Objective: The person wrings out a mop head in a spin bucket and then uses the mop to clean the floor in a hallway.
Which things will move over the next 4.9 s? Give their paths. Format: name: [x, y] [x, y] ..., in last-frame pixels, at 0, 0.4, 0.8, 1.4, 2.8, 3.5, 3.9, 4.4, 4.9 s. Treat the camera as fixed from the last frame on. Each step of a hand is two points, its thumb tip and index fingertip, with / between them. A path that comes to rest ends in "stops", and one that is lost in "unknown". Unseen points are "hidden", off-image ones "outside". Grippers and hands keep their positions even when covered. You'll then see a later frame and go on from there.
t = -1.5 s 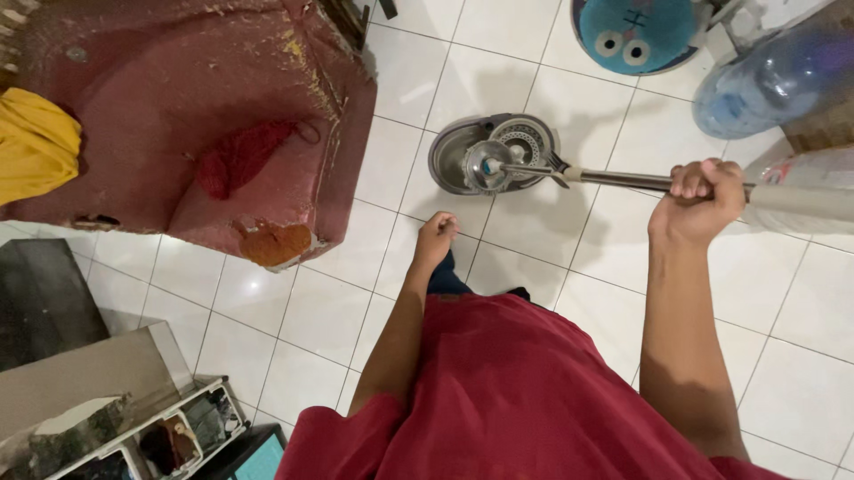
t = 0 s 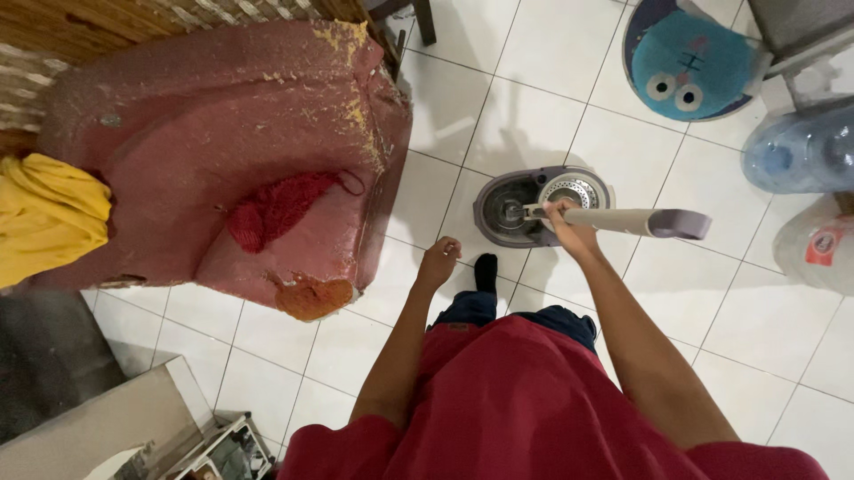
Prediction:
spin mop with metal and beige handle: [576, 216] [581, 214] [569, 207] [581, 223] [594, 240] [589, 260] [604, 236] [627, 238] [722, 260]
left hand: [458, 246]/[459, 248] [471, 230]/[473, 229] [477, 227]/[478, 226] [469, 232]/[470, 235] [561, 244]/[565, 223] [572, 270]/[574, 244] [501, 233]/[498, 227] [588, 248]/[593, 220] [670, 251]/[667, 239]
right hand: [548, 203]/[551, 215] [620, 192]/[627, 211] [606, 200]/[601, 226] [622, 236]/[612, 253] [615, 267]/[633, 258] [593, 260]/[597, 262] [606, 225]/[610, 238] [665, 234]/[675, 258] [841, 269]/[823, 294]

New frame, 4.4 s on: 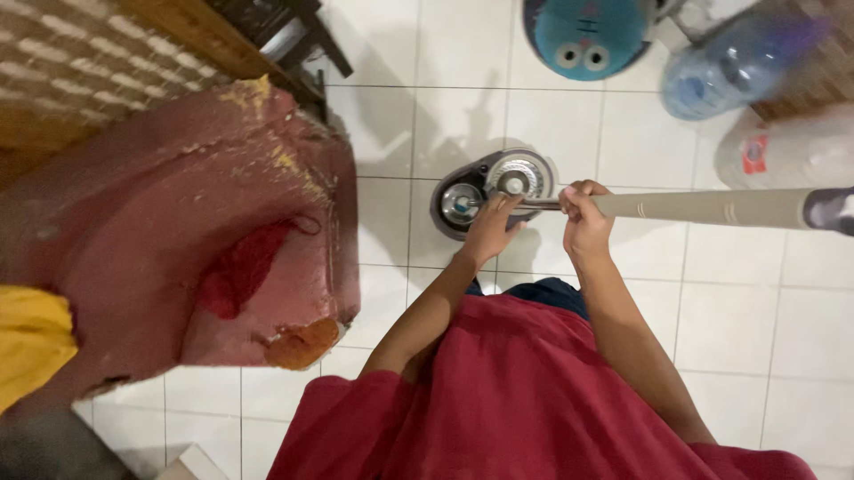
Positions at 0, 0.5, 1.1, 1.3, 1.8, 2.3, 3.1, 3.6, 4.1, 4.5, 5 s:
spin mop with metal and beige handle: [547, 205] [626, 200] [711, 173] [696, 163] [655, 164] [692, 152] [637, 192] [629, 197] [604, 198] [626, 172] [591, 205]
left hand: [522, 225]/[520, 198] [590, 206]/[585, 196] [665, 189]/[668, 175] [617, 196]/[617, 170] [539, 233]/[530, 221] [546, 221]/[542, 211] [533, 238]/[529, 230] [534, 241]/[531, 235] [528, 247]/[523, 241] [522, 255]/[518, 248] [524, 240]/[520, 236]
right hand: [570, 192]/[586, 211] [704, 180]/[702, 206] [783, 150]/[795, 175] [728, 152]/[743, 166] [660, 137]/[664, 158] [693, 112]/[720, 97] [678, 171]/[685, 184] [651, 182]/[654, 194] [629, 180]/[625, 192] [643, 142]/[651, 165] [591, 210]/[598, 214]

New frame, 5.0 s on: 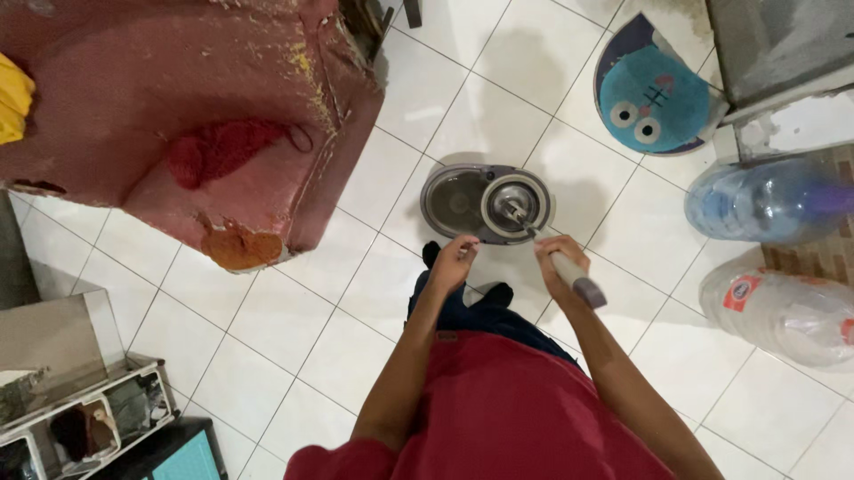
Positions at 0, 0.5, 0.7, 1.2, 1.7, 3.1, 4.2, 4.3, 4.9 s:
spin mop with metal and beige handle: [544, 240] [570, 232] [544, 232] [577, 232] [610, 226] [567, 232] [700, 373] [699, 376] [666, 372]
left hand: [475, 247]/[475, 241] [479, 245]/[479, 238] [479, 244]/[479, 238] [484, 239]/[483, 230] [482, 242]/[481, 236] [478, 266]/[478, 260] [669, 360]/[649, 350] [672, 364]/[654, 352] [559, 304]/[542, 255]
right hand: [542, 244]/[547, 251] [591, 223]/[584, 237] [539, 231]/[543, 241] [590, 214]/[588, 227] [649, 208]/[650, 226] [568, 226]/[567, 232] [784, 422]/[764, 446] [775, 418]/[760, 447] [729, 432]/[731, 446]

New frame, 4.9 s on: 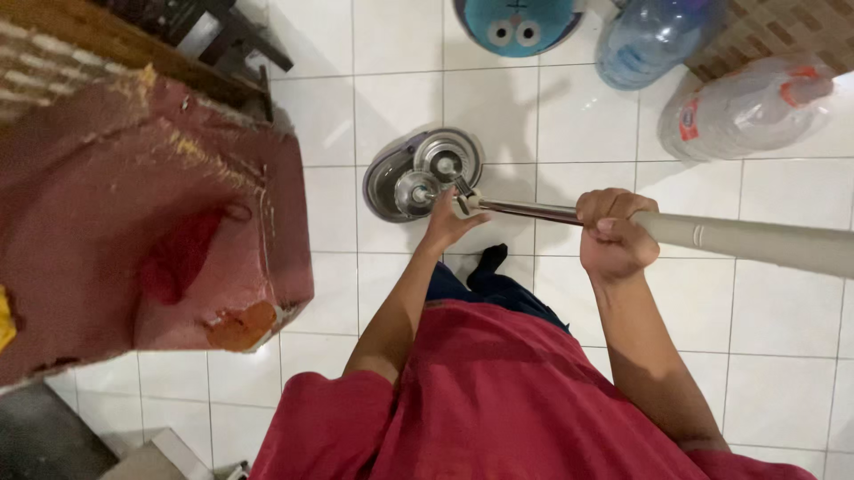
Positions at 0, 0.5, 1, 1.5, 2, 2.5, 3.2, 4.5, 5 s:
spin mop with metal and beige handle: [540, 212] [473, 281] [399, 374] [435, 359] [623, 210] [613, 78] outside [354, 25] outside
left hand: [491, 218]/[456, 186] [428, 273]/[418, 258] [366, 374]/[348, 361] [399, 375]/[392, 358] [460, 255]/[458, 242] [465, 192]/[462, 185] [411, 118]/[406, 115] [422, 22]/[394, 13] outside
right hand: [610, 229]/[622, 240] [539, 300]/[553, 311] [451, 383]/[465, 395] [527, 356]/[537, 376] [737, 213]/[727, 238] [654, 26]/[671, 27] outside outside outside

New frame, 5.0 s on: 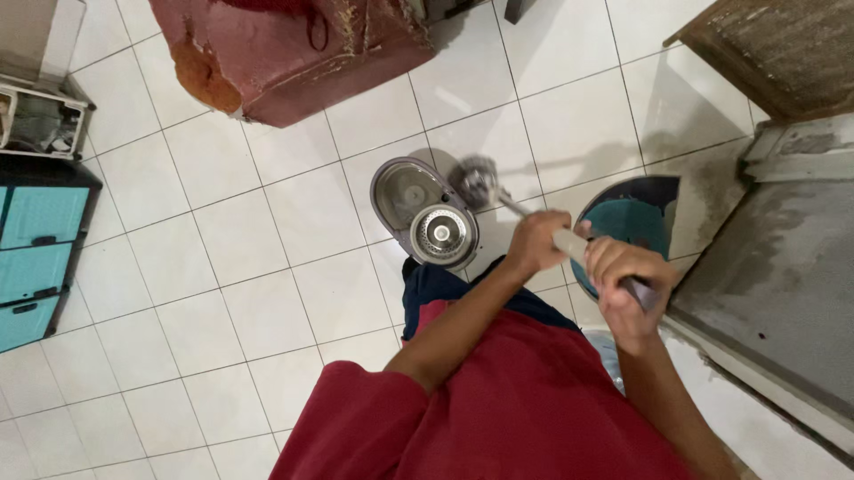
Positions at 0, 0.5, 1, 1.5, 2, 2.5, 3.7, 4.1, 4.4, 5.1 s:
spin mop with metal and beige handle: [527, 216] [487, 214] [455, 197] [534, 241] [494, 149] [523, 203] [506, 174] [510, 164] [563, 281] [548, 295]
left hand: [586, 233]/[563, 241] [533, 241]/[525, 237] [477, 242]/[480, 213] [574, 275]/[562, 272] [515, 203]/[508, 190] [546, 253]/[553, 238] [539, 224]/[523, 223] [502, 232]/[528, 205] [579, 333]/[580, 318] [506, 336]/[540, 324]
right hand: [609, 291]/[607, 293] [522, 295]/[547, 307] [486, 289]/[500, 295] [559, 309]/[570, 338] [484, 238]/[496, 249] [555, 322]/[572, 314] [524, 272]/[531, 278] [517, 270]/[521, 271] [587, 360]/[584, 376] [501, 382]/[508, 395]

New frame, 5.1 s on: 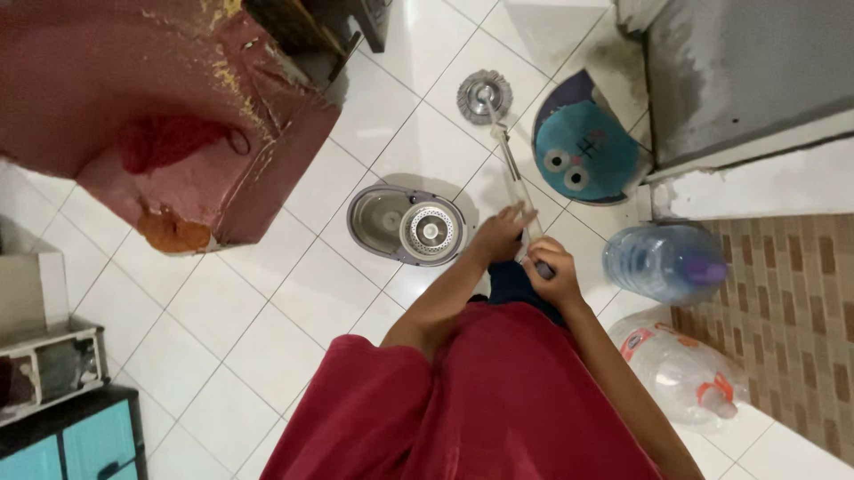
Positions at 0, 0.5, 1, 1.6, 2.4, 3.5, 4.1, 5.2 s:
spin mop with metal and beige handle: [514, 173] [550, 292] [539, 251] [551, 426] [569, 466] [498, 445] outside outside
left hand: [517, 243]/[535, 212] [569, 336]/[574, 323] [550, 294]/[543, 289] [557, 463]/[550, 450] outside/[556, 469] [513, 451]/[507, 445] outside outside
right hand: [523, 259]/[535, 263] [566, 380]/[578, 396] [527, 345]/[536, 355] outside outside outside outside outside

